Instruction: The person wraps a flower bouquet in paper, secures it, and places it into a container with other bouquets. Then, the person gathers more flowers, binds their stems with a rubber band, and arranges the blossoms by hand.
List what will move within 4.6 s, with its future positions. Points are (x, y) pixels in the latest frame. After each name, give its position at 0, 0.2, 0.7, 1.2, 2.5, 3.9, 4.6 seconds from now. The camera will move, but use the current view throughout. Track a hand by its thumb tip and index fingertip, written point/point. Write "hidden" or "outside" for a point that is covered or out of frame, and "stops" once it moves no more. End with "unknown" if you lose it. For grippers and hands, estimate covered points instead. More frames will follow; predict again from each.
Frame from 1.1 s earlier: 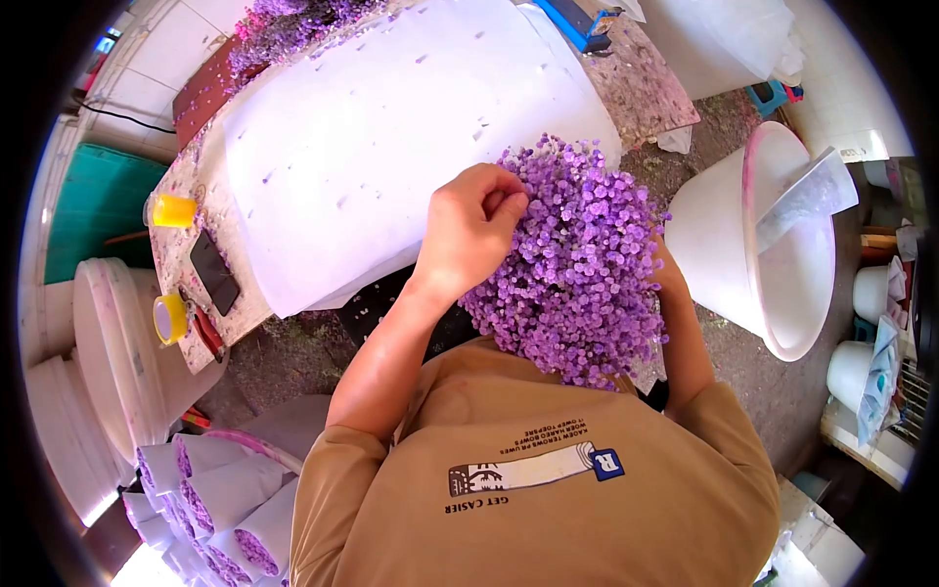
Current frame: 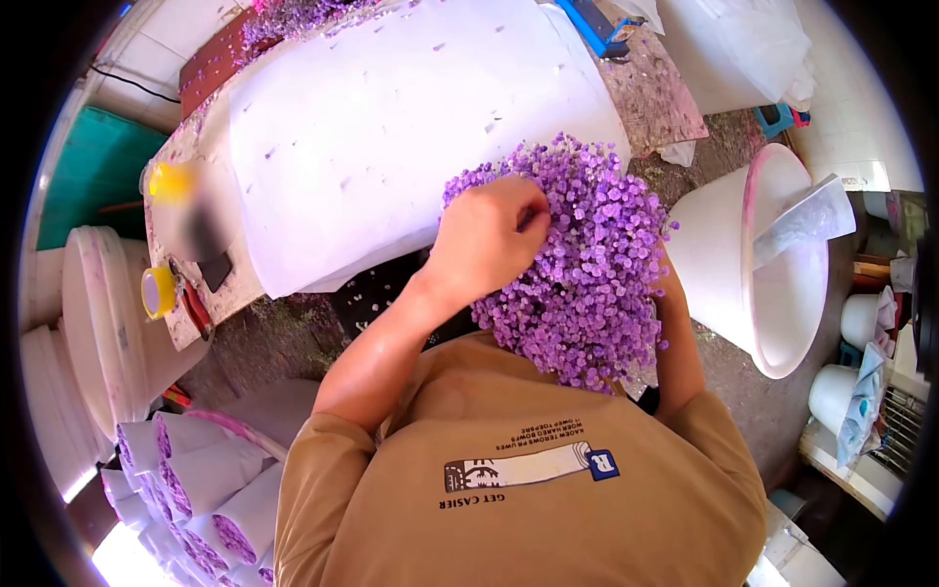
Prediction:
left hand: (540, 218)/(538, 206) (496, 193)/(508, 205) (523, 245)/(525, 231) (531, 251)/(533, 236) (528, 255)/(533, 236) (536, 235)/(538, 224) (552, 221)/(555, 219)

